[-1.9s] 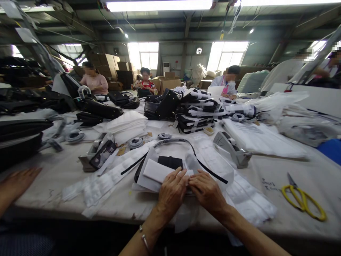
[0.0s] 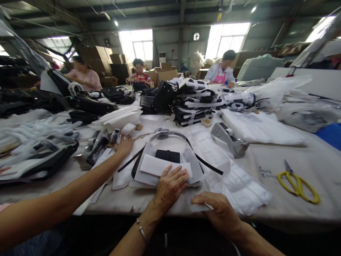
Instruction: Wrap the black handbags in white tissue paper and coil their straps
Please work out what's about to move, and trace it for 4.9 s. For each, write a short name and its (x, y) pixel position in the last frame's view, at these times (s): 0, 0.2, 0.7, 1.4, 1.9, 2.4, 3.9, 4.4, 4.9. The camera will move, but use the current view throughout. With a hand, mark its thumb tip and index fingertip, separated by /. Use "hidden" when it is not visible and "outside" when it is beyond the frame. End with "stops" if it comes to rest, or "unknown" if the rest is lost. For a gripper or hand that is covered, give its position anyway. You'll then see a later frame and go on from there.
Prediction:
white tissue strip: (199, 207) (192, 191) (187, 172) (185, 168) (182, 168) (184, 167) stops
piece of clear tape: hidden hidden hidden hidden hidden hidden hidden (243, 136) (244, 154)
left hand: (187, 183)/(190, 176) (184, 181)/(189, 177) (183, 178)/(186, 176) (179, 177)/(185, 174) (184, 182)/(184, 181) (186, 182)/(185, 178) (190, 185)/(189, 173) stops
right hand: (201, 202)/(192, 204) (196, 187)/(186, 189) (188, 171)/(187, 175) (187, 172)/(182, 174) (183, 168)/(184, 171) (182, 163)/(185, 163) (234, 135)/(236, 140) (251, 137)/(251, 140) (245, 152)/(247, 158)

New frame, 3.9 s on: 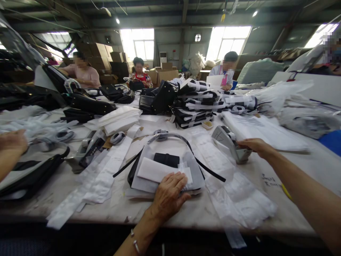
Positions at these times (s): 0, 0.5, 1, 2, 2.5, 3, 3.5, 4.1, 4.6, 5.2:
black handbag with white wrapping: (165, 169) (165, 169) (165, 169) (165, 169) (165, 169) (166, 169) (164, 168) (176, 171) stops
white tissue strip: (185, 175) (185, 175) (185, 175) (185, 175) (185, 175) (185, 175) (189, 167) (199, 172) stops
piece of clear tape: hidden (247, 142) (247, 161) (182, 165) (183, 163) hidden hidden hidden hidden hidden
left hand: (190, 194)/(189, 181) (190, 194)/(190, 181) (190, 193)/(190, 181) (190, 193)/(189, 180) (189, 193)/(189, 180) (190, 193)/(189, 180) (160, 187)/(166, 175) (156, 182)/(152, 173) (149, 170)/(151, 161) (162, 189)/(165, 179)
right hand: (237, 140)/(239, 145) (255, 143)/(255, 147) (249, 159)/(251, 166) (183, 169)/(181, 161) (182, 154)/(182, 150) (180, 159)/(179, 158) (171, 190)/(167, 172) (177, 184)/(174, 168) (176, 187)/(173, 169) (172, 194)/(171, 175)

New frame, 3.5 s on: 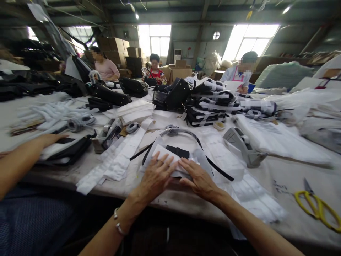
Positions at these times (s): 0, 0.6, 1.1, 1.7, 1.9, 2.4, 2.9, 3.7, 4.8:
black handbag with white wrapping: (176, 159) (187, 162) (188, 162) (188, 163) (188, 163) (188, 163) (188, 163) (188, 160) (182, 157)
white tissue strip: (200, 160) (210, 165) (212, 165) (211, 166) (210, 167) (210, 168) (209, 167) (209, 165) (204, 153)
left hand: (172, 174)/(178, 164) (170, 168)/(167, 160) (162, 158)/(164, 150) (173, 175)/(177, 167) (170, 178)/(175, 172) (170, 178)/(174, 173) (166, 177)/(175, 170) (167, 175)/(174, 167) (155, 170)/(163, 159)
right hand: (181, 179)/(178, 162) (188, 174)/(185, 160) (186, 176)/(184, 160) (182, 182)/(181, 165) (183, 182)/(180, 168) (178, 193)/(175, 190) (180, 178)/(175, 168) (177, 176)/(173, 165) (236, 159)/(237, 162)

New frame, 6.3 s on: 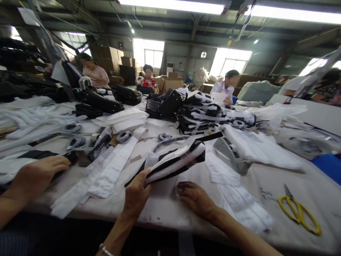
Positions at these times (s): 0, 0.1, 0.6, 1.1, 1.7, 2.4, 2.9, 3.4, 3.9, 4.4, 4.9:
black handbag with white wrapping: (172, 159) (172, 159) (177, 178) (183, 176) (183, 176) (186, 179) (188, 180) (187, 172) (188, 171) (187, 171) (186, 173)
white tissue strip: (190, 150) (192, 148) (201, 186) hidden hidden (211, 182) (211, 184) (207, 175) (209, 174) (207, 174) (206, 176)
white tissue strip: (184, 213) (178, 217) (164, 225) (169, 222) (171, 216) (165, 215) (163, 223) (172, 223) (171, 214) (167, 201) (166, 173)
left hand: (145, 181)/(150, 168) (145, 182)/(150, 169) (159, 193)/(167, 184) (171, 191)/(177, 182) (171, 191)/(176, 182) (164, 191)/(171, 181) (163, 191)/(170, 178) (168, 190)/(174, 183) (167, 191)/(175, 185) (167, 190)/(174, 185) (167, 182)/(168, 186)
right hand: (181, 198)/(180, 202) (175, 202)/(174, 206) (185, 168)/(181, 169) (173, 156)/(176, 156) (171, 143)/(173, 147) (171, 178)/(169, 182) (171, 189)/(167, 190) (178, 194)/(170, 188) (177, 225)/(169, 225) (170, 207)/(166, 212) (168, 171)/(169, 176)

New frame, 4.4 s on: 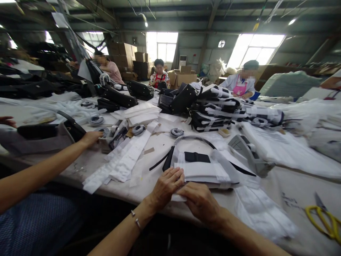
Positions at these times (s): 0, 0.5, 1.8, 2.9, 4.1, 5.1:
black handbag with white wrapping: (199, 166) (198, 168) (199, 166) (199, 166) (196, 168) (189, 174)
white tissue strip: (179, 192) (178, 166) (179, 164) (179, 164) (178, 160) hidden
left hand: (179, 182)/(186, 178) (179, 175)/(180, 178) (187, 181)/(188, 172) (187, 181)/(188, 172) (186, 182)/(187, 172) (177, 184)/(181, 181)
right hand: (182, 198)/(178, 201) (180, 165)/(181, 169) (271, 149)/(270, 152) unknown

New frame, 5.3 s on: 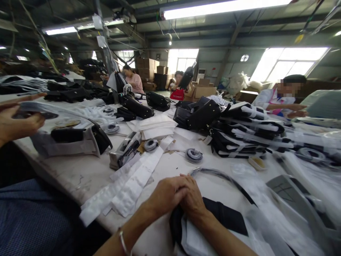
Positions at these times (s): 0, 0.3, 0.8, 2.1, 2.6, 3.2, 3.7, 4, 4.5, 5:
black handbag with white wrapping: (213, 226) (210, 222) (212, 220) (207, 204) (208, 201) (208, 224) stops
coiled strap in white wrap: (193, 155) (195, 155) (209, 167) (212, 183) stops
small brown tag: hidden (173, 151) (173, 151) hidden hidden (169, 133) (179, 156) (178, 156) (178, 155) (175, 170)
left hand: (187, 190)/(191, 190) (195, 152)/(195, 148) (207, 165)/(202, 159) (176, 142)/(175, 141) (179, 138)/(176, 135) (165, 131)/(166, 132) (176, 153)/(181, 154) (175, 154)/(178, 153) (174, 155)/(176, 153) (172, 154)/(171, 153)
right hand: (175, 186)/(172, 180) (174, 186)/(171, 183) (174, 187)/(171, 181) (175, 187)/(172, 186) (176, 187)/(172, 186) (182, 176)/(183, 166) (190, 171)/(187, 161) (183, 174)/(184, 168) (186, 171)/(185, 176) (193, 168)/(189, 170)

